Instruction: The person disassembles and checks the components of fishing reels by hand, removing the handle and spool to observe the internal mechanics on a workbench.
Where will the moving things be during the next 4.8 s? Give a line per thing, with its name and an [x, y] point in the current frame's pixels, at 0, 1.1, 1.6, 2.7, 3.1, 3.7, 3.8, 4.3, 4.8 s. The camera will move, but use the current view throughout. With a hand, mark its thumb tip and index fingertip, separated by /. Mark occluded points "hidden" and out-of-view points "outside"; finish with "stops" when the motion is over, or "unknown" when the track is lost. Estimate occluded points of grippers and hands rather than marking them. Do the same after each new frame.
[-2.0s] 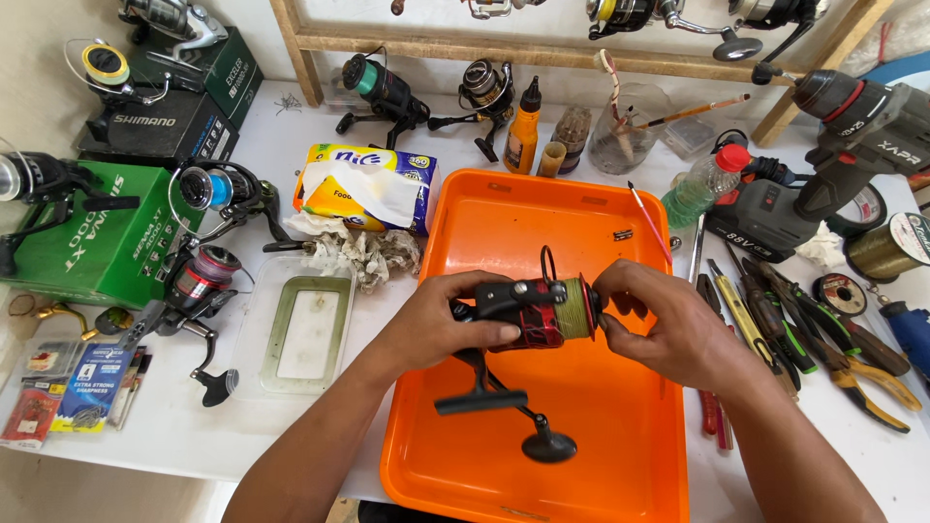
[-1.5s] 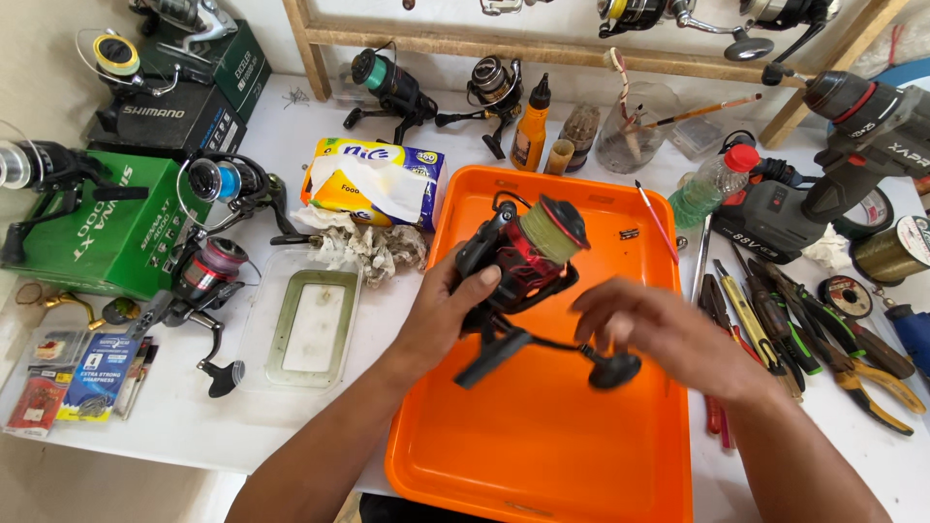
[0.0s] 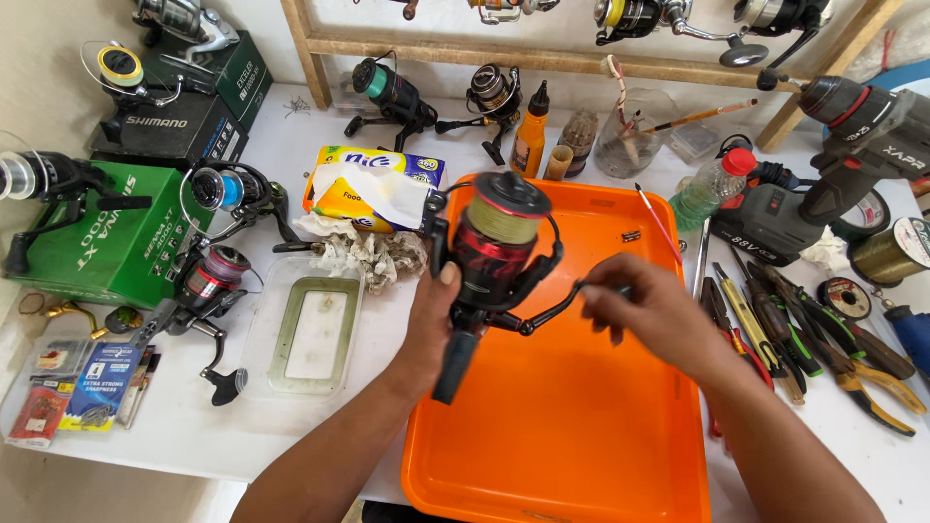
black and red spinning reel body: [485, 279] [498, 274] [506, 279] [482, 274] [473, 265] [470, 262] [471, 263] [505, 285] [514, 302]
black reel crank handle: [559, 308] [574, 324] [567, 345] [543, 356] [548, 352] [579, 281] [580, 263] [582, 248] [584, 229]
round black drag knob: [513, 189] [525, 193] [543, 206] [509, 187] [494, 176] [484, 173] [484, 177] [563, 229] [599, 288]
red and black spool with green line: [503, 219] [514, 221] [529, 233] [499, 218] [487, 205] [480, 202] [480, 204] [540, 250] [571, 292]
left hand: [453, 268]/[487, 261] [469, 266]/[492, 230] [480, 277]/[498, 255] [459, 267]/[484, 260] [445, 254]/[466, 244] [437, 258]/[467, 239] [435, 254]/[471, 243] [493, 273]/[505, 271] [521, 321]/[517, 273]
right hand: [588, 297]/[587, 287] [613, 337]/[607, 342] [606, 385]/[592, 387] [565, 393]/[567, 359] [572, 422]/[543, 387] [604, 290]/[593, 281] [599, 282]/[590, 268] [586, 255]/[583, 247] [609, 297]/[602, 286]

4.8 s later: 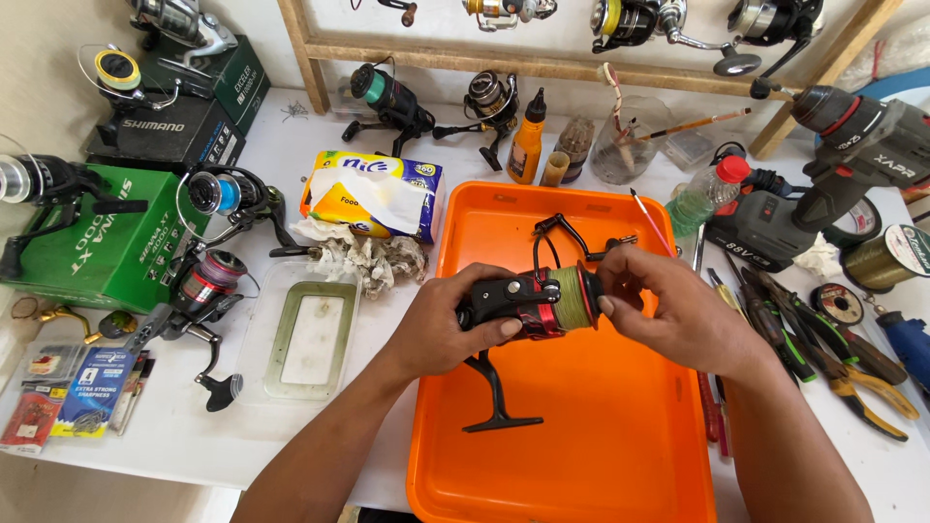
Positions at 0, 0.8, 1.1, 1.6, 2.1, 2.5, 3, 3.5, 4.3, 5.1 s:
black and red spinning reel body: [511, 309] [513, 309] [519, 314] [513, 310] [524, 337] [516, 311] [523, 317] [513, 325] [523, 335] [512, 317]
round black drag knob: [596, 295] [592, 286] [593, 290] [590, 288] [611, 333] [595, 292] [602, 301] [597, 307] [606, 319] [592, 297]
red and black spool with green line: [568, 299] [563, 293] [566, 295] [561, 293] [580, 333] [563, 297] [573, 304] [565, 313] [576, 322] [562, 303]
left hand: [518, 328]/[514, 280] [507, 297]/[514, 294] [511, 291]/[515, 308] [504, 291]/[511, 299] [526, 322]/[530, 319] [506, 296]/[513, 296] [518, 306]/[522, 300] [508, 302]/[513, 311] [515, 309]/[518, 322] [503, 294]/[509, 310]
right hand: [605, 304]/[598, 293] [603, 292]/[592, 274] [605, 286]/[595, 280] [600, 287]/[572, 253] [595, 274]/[569, 278] [598, 305]/[569, 255] [608, 283]/[565, 269] [605, 284]/[570, 279] [612, 277]/[578, 280] [600, 297]/[565, 275]

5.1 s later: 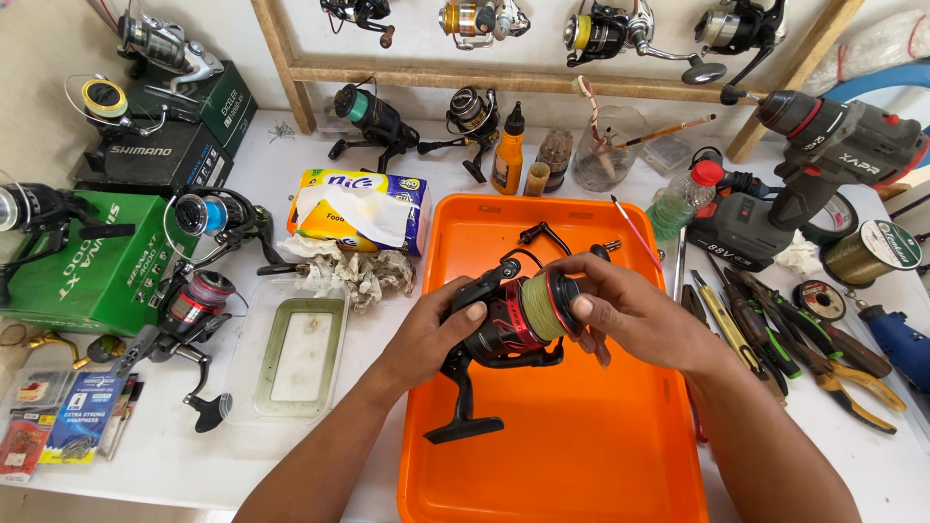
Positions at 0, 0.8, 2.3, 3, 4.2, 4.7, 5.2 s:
left hand: [483, 302]/[491, 317] [511, 352]/[504, 309] [518, 366]/[489, 282] [515, 350]/[499, 280] [516, 351]/[505, 292] [521, 358]/[503, 286] [510, 355]/[499, 293]
right hand: [578, 301]/[545, 280] [564, 304]/[538, 266] [589, 304]/[568, 303] [589, 313]/[586, 317] [595, 316]/[581, 337] [587, 305]/[583, 315] [586, 314]/[579, 303]

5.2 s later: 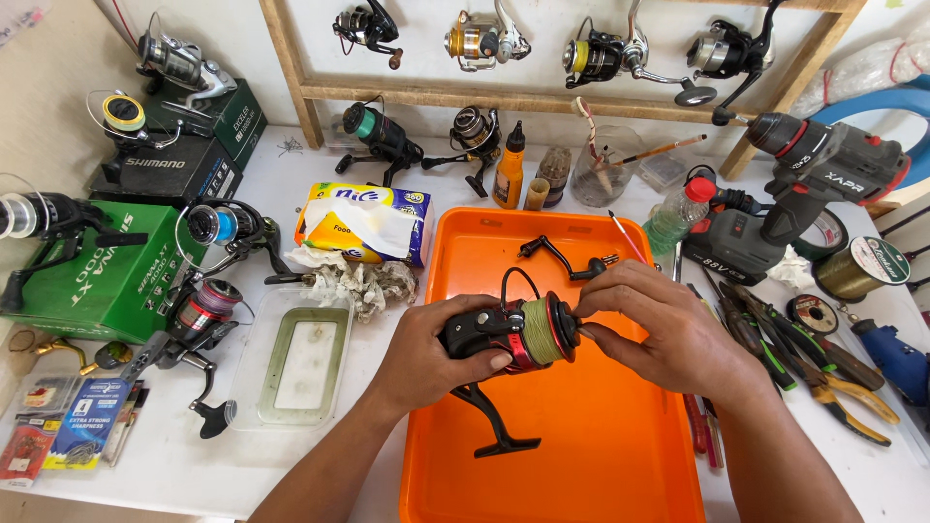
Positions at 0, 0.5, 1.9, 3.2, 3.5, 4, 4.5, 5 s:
black and red spinning reel body: [485, 336] [486, 335] [469, 328] [458, 341] [456, 353] [474, 359] [463, 347] [434, 347]
round black drag knob: [575, 325] [574, 325] [554, 306] [600, 311] [587, 320] [587, 322] [589, 320] [568, 315]
red and black spool with green line: [541, 330] [542, 329] [525, 316] [505, 332] [499, 352] [523, 374] [471, 341] [434, 340]
left hand: [512, 363]/[501, 303] [514, 361]/[503, 300] [502, 346]/[490, 296] [467, 350]/[489, 299] [444, 393]/[491, 313] [473, 423]/[507, 324] [433, 395]/[467, 302] [408, 331]/[452, 298]
right hand: [585, 324]/[578, 313] [580, 315]/[573, 325] [596, 317]/[564, 263] [622, 329]/[587, 281] [604, 342]/[580, 292] [601, 344]/[573, 295] [600, 346]/[579, 294] [574, 338]/[558, 293]

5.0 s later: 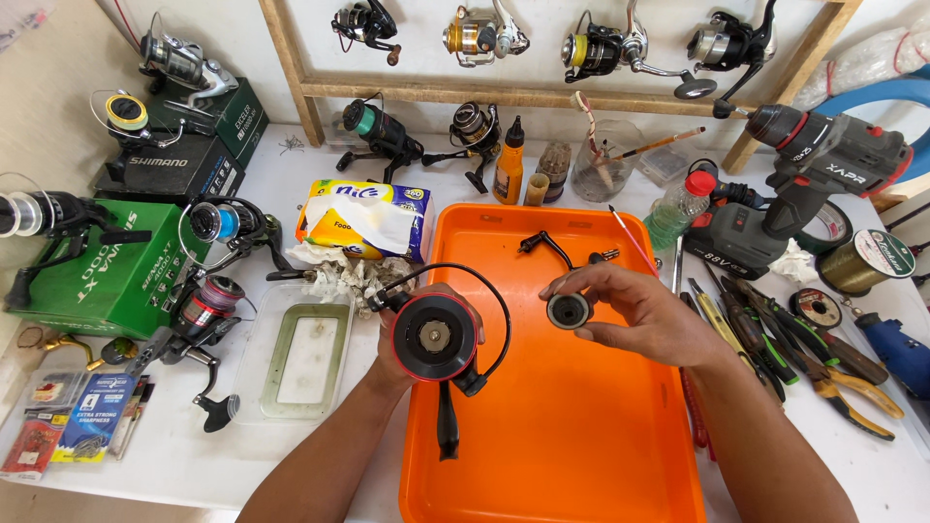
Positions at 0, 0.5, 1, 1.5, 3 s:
black and red spinning reel body: [434, 343] [442, 331] [450, 347] [457, 338] [463, 338]
round black drag knob: [567, 309] [554, 263] [474, 241] [453, 246] [453, 246]
red and black spool with green line: [434, 336] [444, 322] [466, 342] [496, 327] [482, 297]
left hand: [408, 327]/[452, 294] [393, 291]/[444, 295] [408, 308]/[474, 302] [445, 299]/[485, 307] [413, 319]/[493, 298]
right hand: [574, 333]/[557, 288] [559, 281]/[547, 243] [477, 252]/[472, 225] [551, 200]/[521, 203] [513, 283]/[510, 246]

